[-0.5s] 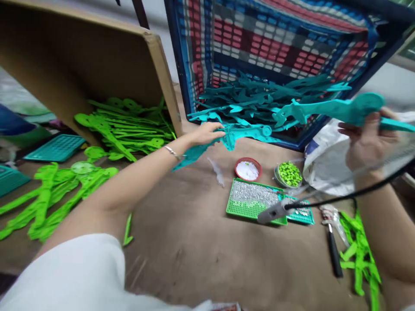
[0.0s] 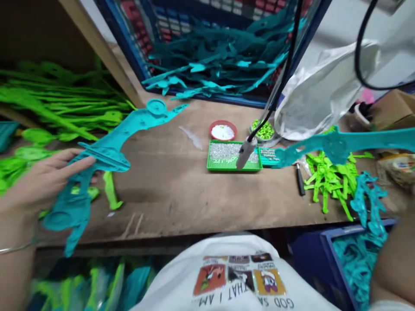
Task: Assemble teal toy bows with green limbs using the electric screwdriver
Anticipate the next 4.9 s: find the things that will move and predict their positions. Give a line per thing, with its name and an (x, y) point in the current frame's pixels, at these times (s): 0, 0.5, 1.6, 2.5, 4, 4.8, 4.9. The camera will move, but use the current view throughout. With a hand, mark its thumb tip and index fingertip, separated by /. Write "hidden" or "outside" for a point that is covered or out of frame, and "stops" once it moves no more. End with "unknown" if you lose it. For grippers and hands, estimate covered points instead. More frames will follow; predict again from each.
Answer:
teal bow body: (104, 157) (149, 195) (223, 211) (225, 204) stops
left hand: (88, 142)/(106, 148) (150, 195)/(147, 194) (227, 215)/(233, 238) (245, 200)/(248, 190) (257, 193)/(258, 186) (248, 193)/(251, 184) (248, 193)/(251, 184)

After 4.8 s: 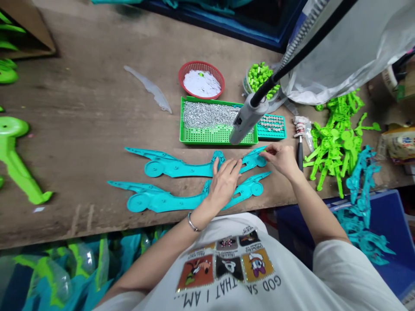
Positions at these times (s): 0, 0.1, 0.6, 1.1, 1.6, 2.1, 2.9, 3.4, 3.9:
small green peg: hidden hidden hidden hidden (269, 168) (263, 182) stops
left hand: (240, 173)/(244, 162) (239, 173)/(243, 162) (238, 173)/(243, 162) (239, 173)/(243, 162) (250, 191)/(253, 174) (247, 199)/(251, 182) (248, 199)/(253, 182) (214, 197)/(218, 185) (213, 201)/(210, 182)
right hand: (261, 152)/(265, 153) (261, 151)/(264, 153) (266, 126)/(266, 126) (270, 98)/(270, 96) (273, 171)/(267, 166) (261, 183)/(261, 184) (275, 116)/(271, 115) (268, 87)/(266, 81) (278, 103)/(279, 101)

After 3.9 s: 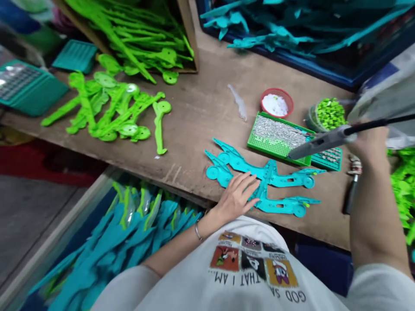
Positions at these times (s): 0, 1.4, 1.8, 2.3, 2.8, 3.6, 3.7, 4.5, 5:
left hand: (257, 199)/(261, 182) (264, 200)/(260, 178) (263, 198)/(262, 175) (263, 198)/(263, 175) (266, 203)/(263, 176) (266, 196)/(264, 176) stops
right hand: (341, 134)/(341, 133) (235, 161)/(227, 154) (316, 163)/(308, 165) (323, 118)/(322, 113) unknown

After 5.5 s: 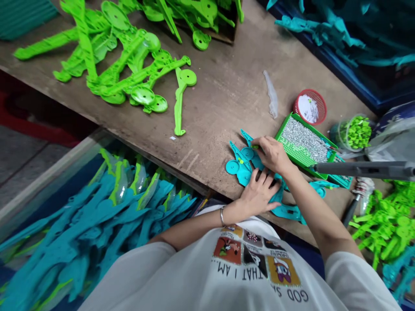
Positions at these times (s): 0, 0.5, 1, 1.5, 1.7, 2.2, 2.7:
teal bow body: (279, 208) (279, 208) (279, 208) (289, 191) (296, 186) (242, 162) (312, 60)
teal bow body: (283, 180) (282, 179) (288, 177) (283, 176) (288, 175) (263, 149) (318, 56)
left hand: (280, 203)/(279, 181) (279, 203)/(279, 183) (269, 215)/(280, 186) (275, 192)/(292, 178) (277, 174)/(295, 168) (204, 154)/(235, 121) (300, 73)/(314, 54)
right hand: (256, 149)/(251, 145) (256, 150)/(254, 142) (291, 183)/(290, 179) (308, 208)/(306, 195) (312, 202)/(315, 189) (372, 195)/(381, 189) (386, 125)/(385, 120)

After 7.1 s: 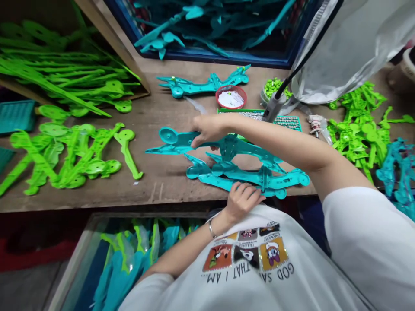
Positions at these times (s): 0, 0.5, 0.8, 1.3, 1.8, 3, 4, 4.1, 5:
teal bow body: (237, 183) (234, 174) (245, 161) stops
teal bow body: (266, 173) (267, 151) stops
teal bow body: (224, 143) (280, 143) (400, 128) (267, 175) (261, 175) (259, 183) stops
small green peg: hidden hidden hidden hidden hidden (289, 131) (298, 170) stops
left hand: (264, 197)/(261, 191) (260, 173)/(262, 160) (263, 163)/(258, 150) (259, 192)/(263, 170) (243, 187)/(253, 181) (268, 201)/(265, 177) (261, 194)/(263, 181) stops
right hand: (195, 147)/(201, 144) (269, 154)/(279, 150) (384, 125)/(375, 132) (295, 164)/(290, 163) (308, 136)/(309, 130) (286, 132)/(288, 129) (298, 171)/(296, 170) (298, 171)/(296, 170) (294, 112)/(290, 111)

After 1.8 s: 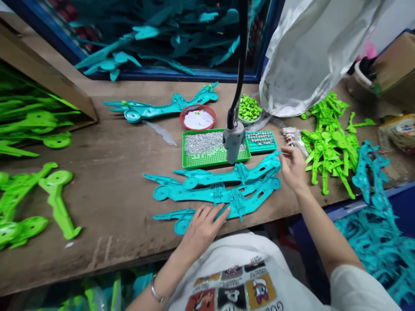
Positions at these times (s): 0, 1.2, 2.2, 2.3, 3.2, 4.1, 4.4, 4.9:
teal bow body: (237, 205) (235, 216) stops
small green peg: hidden (260, 154) (278, 192) stops
small green peg: hidden hidden hidden hidden hidden hidden (234, 172) (175, 215)
left hand: (219, 222)/(229, 212) (249, 234)/(243, 206) (241, 226)/(242, 209) (241, 225)/(241, 209) (241, 226)/(241, 208) (242, 225)/(242, 208) (244, 226)/(243, 208) (246, 229)/(244, 216)
right hand: (282, 156)/(282, 148) (258, 155)/(259, 151) (278, 193)/(276, 191) (278, 193)/(276, 191) (265, 130)/(262, 128) (256, 123)/(255, 118) (231, 176)/(234, 169) (176, 217)/(173, 218)

